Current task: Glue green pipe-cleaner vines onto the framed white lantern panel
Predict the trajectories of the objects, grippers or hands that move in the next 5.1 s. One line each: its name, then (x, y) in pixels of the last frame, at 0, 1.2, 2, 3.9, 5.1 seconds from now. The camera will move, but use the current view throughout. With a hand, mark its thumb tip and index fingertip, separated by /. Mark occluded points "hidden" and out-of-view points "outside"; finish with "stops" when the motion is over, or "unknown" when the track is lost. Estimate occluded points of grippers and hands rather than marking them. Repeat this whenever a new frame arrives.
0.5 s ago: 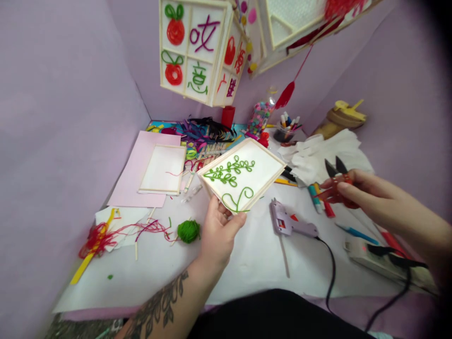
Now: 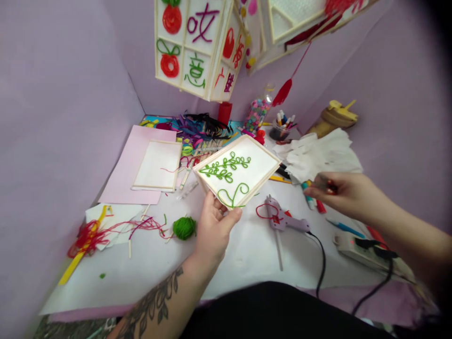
red-handled thread snips: (323, 186) (260, 196) hidden (284, 182) (285, 198)
right hand: (300, 191)/(310, 193) (263, 196)/(265, 203) (238, 193)/(253, 202) (291, 186)/(295, 188) (306, 188)/(302, 177)

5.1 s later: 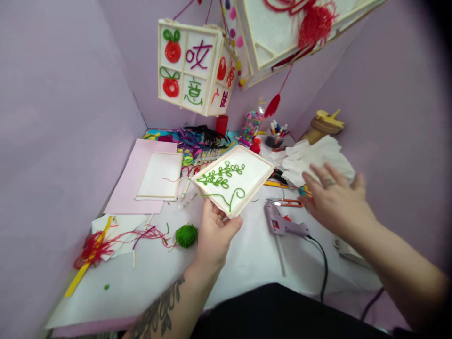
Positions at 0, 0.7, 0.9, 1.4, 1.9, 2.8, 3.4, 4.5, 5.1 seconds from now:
lilac hot glue gun: (279, 221) (317, 221) (306, 212) (262, 200) (260, 201) (257, 201) (255, 203) (262, 203) (261, 201)
curled green vine strand: (231, 200) (233, 199) (235, 201) (230, 202) (228, 203) (223, 202) (222, 202) (228, 203) (227, 203)
left hand: (246, 215)/(225, 190) (247, 213)/(226, 190) (247, 213)/(228, 191) (248, 215)/(230, 193) stops
right hand: (303, 192)/(298, 181) (313, 237)/(300, 221) (297, 237)/(287, 229) (254, 214)/(249, 214) (252, 214)/(245, 208) (250, 215)/(244, 211) (249, 217)/(242, 212) (254, 218)/(247, 212) (253, 214)/(249, 212)

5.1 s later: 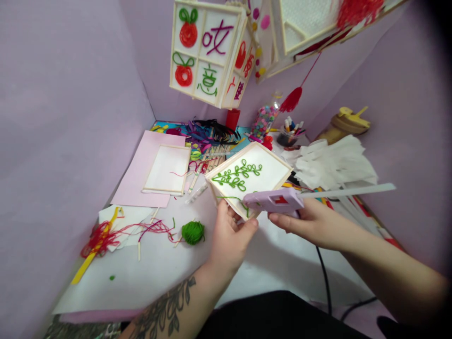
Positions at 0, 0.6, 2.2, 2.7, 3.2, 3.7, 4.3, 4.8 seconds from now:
wood-framed white lantern panel: (249, 177) (249, 177) (261, 181) (305, 161) (293, 168) (295, 168) stops
lilac hot glue gun: (276, 202) (278, 204) (289, 229) stops
curled green vine strand: (239, 202) (239, 203) (248, 208) (250, 180) (262, 176) stops
left hand: (262, 216)/(244, 193) (261, 217)/(244, 193) (258, 225)/(242, 190) (270, 179)/(265, 152) (241, 160)/(255, 151) (245, 168)/(257, 162) (245, 170)/(256, 162) (243, 166)/(247, 158)
right hand: (267, 216)/(260, 212) (269, 218)/(262, 214) (314, 167)/(297, 166) (331, 171)/(319, 165) (331, 175)/(324, 165) (334, 175)/(326, 165) (337, 174)/(328, 165) (337, 174)/(329, 168)

